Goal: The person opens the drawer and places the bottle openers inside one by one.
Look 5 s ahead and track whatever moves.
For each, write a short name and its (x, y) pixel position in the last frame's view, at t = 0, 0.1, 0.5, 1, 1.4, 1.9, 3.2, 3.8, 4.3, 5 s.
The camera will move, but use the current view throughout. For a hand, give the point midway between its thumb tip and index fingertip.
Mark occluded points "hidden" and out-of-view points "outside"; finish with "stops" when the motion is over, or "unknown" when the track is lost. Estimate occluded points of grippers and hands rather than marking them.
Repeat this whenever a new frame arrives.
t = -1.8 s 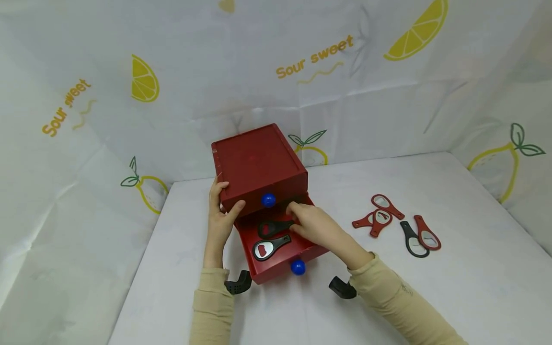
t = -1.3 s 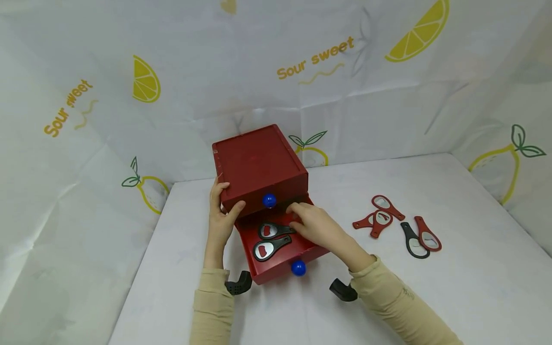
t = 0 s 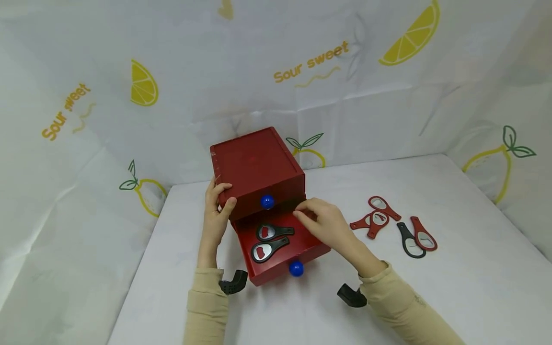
red bottle opener: (376, 223) (376, 223) (376, 223) (376, 223) (376, 222) (378, 222) (382, 217) (360, 210) (326, 218) (309, 223)
right hand: (302, 215) (309, 213) (351, 211) (378, 227) (377, 229) (376, 236) (397, 222) (383, 218) (347, 222) (319, 229)

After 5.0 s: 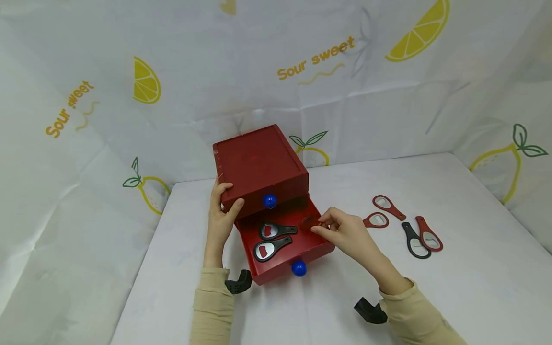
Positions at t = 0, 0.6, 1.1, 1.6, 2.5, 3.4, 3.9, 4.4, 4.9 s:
red bottle opener: (312, 222) (299, 221) stops
red bottle opener: (372, 221) (372, 221) (372, 221) (372, 221) (370, 222) (369, 226) (369, 213) (345, 210) (308, 224)
right hand: (323, 228) (317, 227) (317, 227) (324, 221) (376, 220) (381, 229) (381, 216) (357, 211) (319, 226)

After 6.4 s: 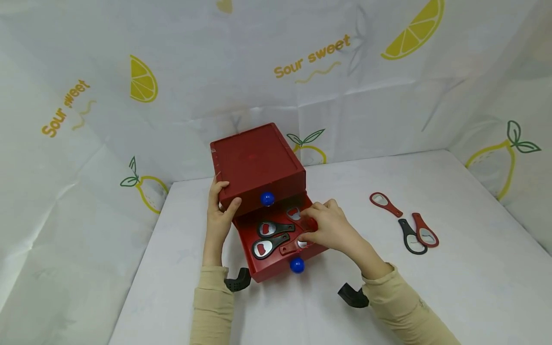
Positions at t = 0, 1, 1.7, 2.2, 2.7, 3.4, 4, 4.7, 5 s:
red drawer with blue knob: (285, 242) (285, 242) (285, 242) (286, 242) (285, 242) (280, 233) (273, 220) (270, 214) (270, 214)
right hand: (306, 229) (314, 226) (309, 260) (308, 270) (305, 270) (295, 252) (284, 229) (280, 218) (279, 217)

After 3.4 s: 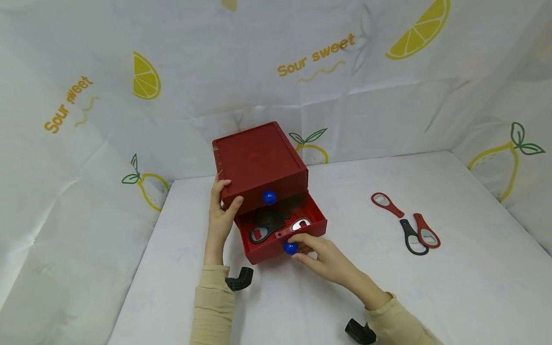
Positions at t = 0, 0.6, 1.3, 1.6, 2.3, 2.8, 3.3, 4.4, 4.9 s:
red drawer with blue knob: (282, 232) (275, 220) (272, 213) stops
red drawer with blue knob: hidden hidden (272, 228) (272, 228) (272, 228) (272, 228) (272, 229) (280, 239) (283, 245)
right hand: (297, 252) (285, 228) (281, 217) (281, 216) (285, 224) (284, 231) (282, 230) (294, 253) (299, 265)

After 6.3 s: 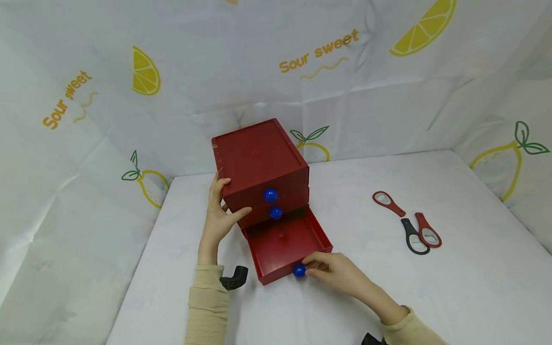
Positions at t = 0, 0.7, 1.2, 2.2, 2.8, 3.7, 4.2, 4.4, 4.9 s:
red bottle opener: (387, 202) (387, 202) (387, 202) (386, 204) (379, 202) (337, 218) (306, 222) (296, 225) (285, 233)
right hand: (311, 272) (370, 226) (396, 202) (400, 211) (393, 207) (345, 212) (323, 215) (312, 221) (297, 233)

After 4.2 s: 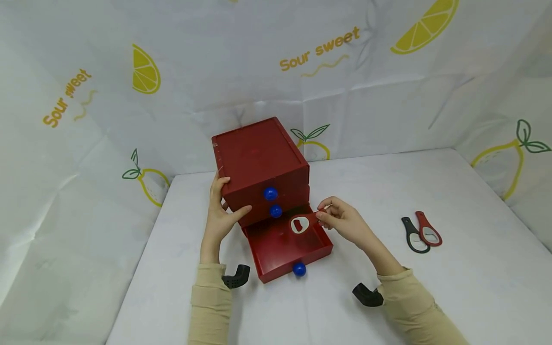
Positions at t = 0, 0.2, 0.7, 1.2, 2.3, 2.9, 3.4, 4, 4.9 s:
red bottle opener: (306, 221) (296, 224) (286, 232) (276, 235) (272, 239) stops
black bottle opener: (415, 237) (415, 237) (415, 237) (415, 237) (415, 237) (415, 237) (415, 239) (414, 238) (393, 226)
right hand: (323, 214) (312, 220) (297, 232) (294, 229) (300, 225) (372, 212) (411, 219) (414, 223) (399, 213)

